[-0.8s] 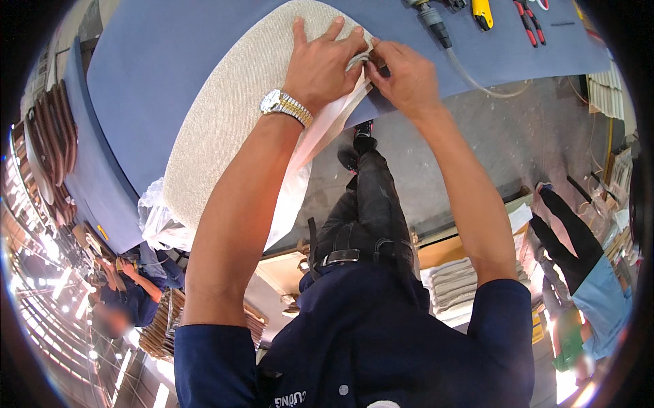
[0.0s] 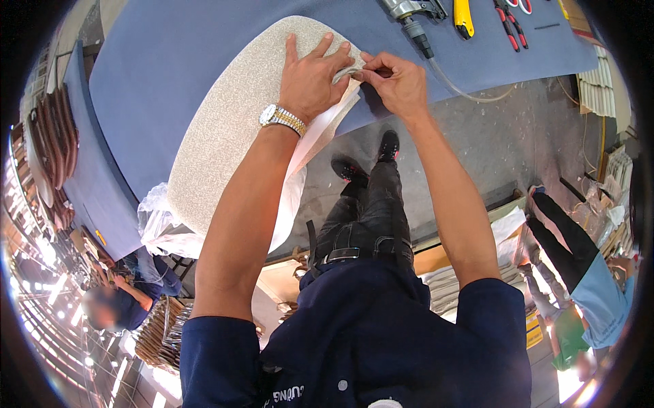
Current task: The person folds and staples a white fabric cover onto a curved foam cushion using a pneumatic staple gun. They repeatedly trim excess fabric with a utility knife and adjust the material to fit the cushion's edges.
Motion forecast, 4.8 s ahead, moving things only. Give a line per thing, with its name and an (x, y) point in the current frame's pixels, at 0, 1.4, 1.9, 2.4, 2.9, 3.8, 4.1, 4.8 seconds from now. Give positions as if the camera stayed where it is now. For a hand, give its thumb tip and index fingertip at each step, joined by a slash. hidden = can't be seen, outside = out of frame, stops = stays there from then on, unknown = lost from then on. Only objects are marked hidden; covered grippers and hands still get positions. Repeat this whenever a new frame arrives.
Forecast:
curved cushion with off-white fabric cover: (255, 122) (245, 139) (255, 128) (252, 119) (253, 125) (267, 125) (268, 130) (191, 95)
left hand: (345, 76)/(350, 49) (340, 81)/(343, 70) (349, 78)/(354, 68) (343, 85)/(348, 72) (339, 88)/(346, 75) (347, 165)/(340, 146) (231, 213)/(221, 216) (127, 174)/(172, 174)
right hand: (358, 74)/(366, 68) (361, 73)/(361, 56) (391, 76)/(389, 68) (383, 74)/(380, 71) (377, 73)/(375, 77) (338, 67)/(341, 67) (333, 58)/(335, 53) outside

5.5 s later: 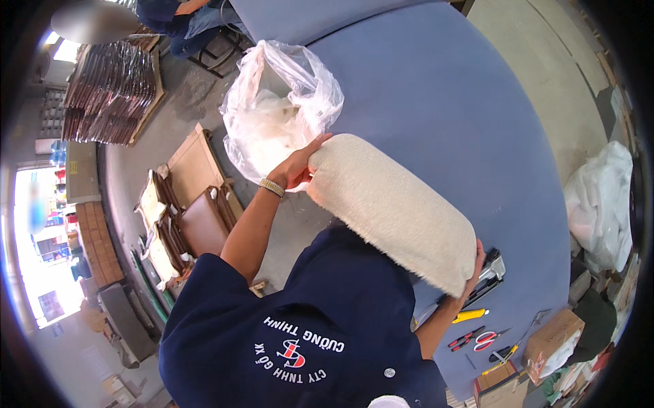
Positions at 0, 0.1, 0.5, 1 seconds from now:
curved cushion with off-white fabric cover: (393, 211) (385, 217) (414, 192) (417, 205)
left hand: (321, 134)/(335, 142) (318, 149)/(329, 154) (325, 157)/(326, 135) (325, 163)/(330, 174)
right hand: (487, 258)/(474, 241) (467, 256)/(459, 246) (492, 243)/(492, 228) (524, 222)/(500, 202)

